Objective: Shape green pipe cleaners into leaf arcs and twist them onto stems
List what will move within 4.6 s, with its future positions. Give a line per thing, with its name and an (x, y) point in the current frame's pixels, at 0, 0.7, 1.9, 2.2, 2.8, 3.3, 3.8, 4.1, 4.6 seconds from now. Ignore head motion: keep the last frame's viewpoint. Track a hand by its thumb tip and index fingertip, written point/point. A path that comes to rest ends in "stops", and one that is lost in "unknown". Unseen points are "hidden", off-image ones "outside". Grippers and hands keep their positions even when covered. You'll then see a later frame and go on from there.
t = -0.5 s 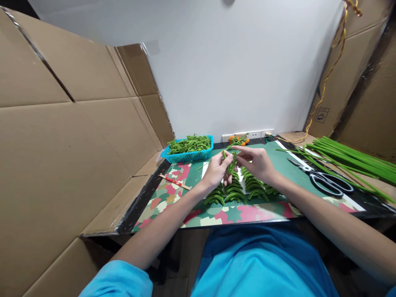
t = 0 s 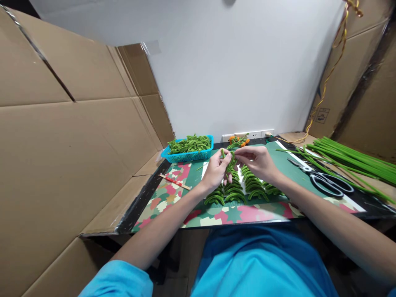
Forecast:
small bent green pipe cleaner leaf: (231, 162) (231, 161) (230, 162) (227, 157) (226, 158) (228, 158) (231, 157) (230, 151) (231, 153)
left hand: (235, 153)/(230, 158) (235, 153)/(232, 158) (235, 153)/(231, 159) (236, 156)/(232, 162) (236, 158)/(233, 163) (239, 160)/(234, 165) (241, 160)/(234, 167) (239, 154)/(233, 164) (239, 155)/(234, 166)

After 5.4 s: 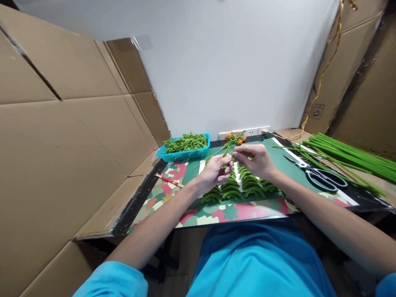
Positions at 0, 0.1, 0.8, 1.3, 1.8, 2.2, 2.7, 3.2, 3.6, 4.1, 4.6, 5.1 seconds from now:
small bent green pipe cleaner leaf: (226, 153) (227, 153) (228, 159) (228, 161) (227, 155) (229, 158) (227, 158) (226, 156) (224, 157) (226, 162) (223, 156) (225, 157)
right hand: (233, 153)/(233, 159) (234, 152)/(233, 159) (234, 151)/(235, 154) (235, 155)/(236, 160) (238, 150)/(231, 149) (237, 155)/(234, 157) (236, 156)/(233, 157) (235, 157)/(237, 161) (233, 158)/(235, 163) (235, 158)/(236, 162) (233, 157)/(233, 160) (235, 155)/(233, 157)

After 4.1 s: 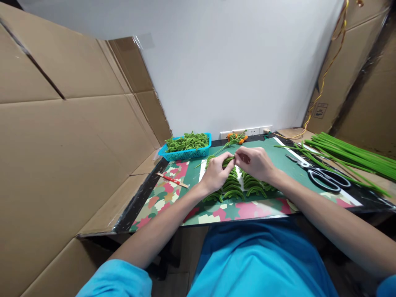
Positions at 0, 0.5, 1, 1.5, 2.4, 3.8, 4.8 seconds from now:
left hand: (236, 161)/(237, 164) (236, 153)/(229, 160) (237, 155)/(231, 160) (238, 157)/(234, 160) (240, 165)/(233, 166) (235, 157)/(230, 153) (235, 156)/(230, 156)

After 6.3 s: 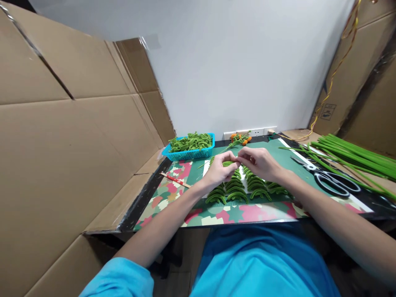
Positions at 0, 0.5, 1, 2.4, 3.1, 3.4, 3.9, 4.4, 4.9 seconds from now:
small bent green pipe cleaner leaf: (230, 163) (230, 157) (231, 156) (228, 155) (229, 156) (234, 155) (235, 159) (233, 162) (226, 159)
left hand: (246, 163)/(234, 163) (242, 156)/(235, 158) (239, 157)/(233, 158) (240, 155)/(234, 155) (241, 158)/(236, 159) (238, 156)/(234, 158) (237, 159)/(232, 162) stops
right hand: (237, 158)/(240, 162) (239, 154)/(241, 159) (237, 157)/(240, 162) (238, 156)/(238, 160) (237, 153)/(239, 163) (238, 159)/(233, 154) (240, 160)/(235, 158) (237, 165)/(235, 164) (238, 159)/(238, 165)

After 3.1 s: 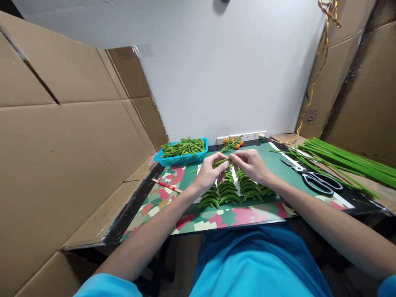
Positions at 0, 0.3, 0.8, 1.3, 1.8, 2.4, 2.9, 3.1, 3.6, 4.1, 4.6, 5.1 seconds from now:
small bent green pipe cleaner leaf: (222, 161) (227, 159) (228, 163) (226, 166) (219, 163) (228, 162) (223, 167) (224, 169) (222, 163) (229, 162) (231, 157) (232, 158)
left hand: (233, 162)/(229, 163) (230, 161)/(227, 163) (230, 163)/(225, 166) (229, 167)/(225, 169) (231, 165)/(226, 167) (228, 167)/(230, 170) (232, 159)/(231, 169) (233, 162)/(229, 167) (234, 161)/(228, 163) (231, 159)/(228, 165) (235, 162)/(235, 167) (237, 163)/(237, 173)
right hand: (229, 157)/(232, 168) (231, 164)/(226, 158) (233, 164)/(228, 162) (230, 169)/(229, 168) (230, 163)/(231, 169) (226, 157)/(235, 164) (234, 160)/(234, 165) (234, 161)/(236, 166) (229, 158)/(236, 167) (231, 160)/(235, 167) (235, 150)/(238, 159) (233, 151)/(232, 159)

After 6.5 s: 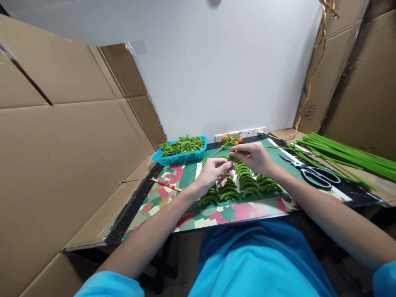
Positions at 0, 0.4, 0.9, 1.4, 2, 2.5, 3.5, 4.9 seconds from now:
small bent green pipe cleaner leaf: (232, 157) (231, 155) (233, 152) (228, 159) (225, 151) (202, 142) (186, 167) (190, 165)
long straight green pipe cleaner: (291, 150) (291, 150) (291, 150) (291, 150) (291, 150) (291, 150) (287, 150) (240, 118)
left hand: (237, 161)/(234, 169) (233, 157)/(230, 166) (235, 160)/(231, 169) (236, 163)/(229, 172) (225, 154)/(224, 156) (202, 143)/(201, 145) (183, 171)/(178, 174) (195, 148)/(196, 149)
right hand: (231, 154)/(231, 157) (231, 152)/(230, 151) (229, 155)/(225, 156) (232, 159)/(226, 160) (231, 156)/(226, 149) (263, 124)/(259, 125) (283, 149)/(278, 148) (258, 136)/(248, 136)

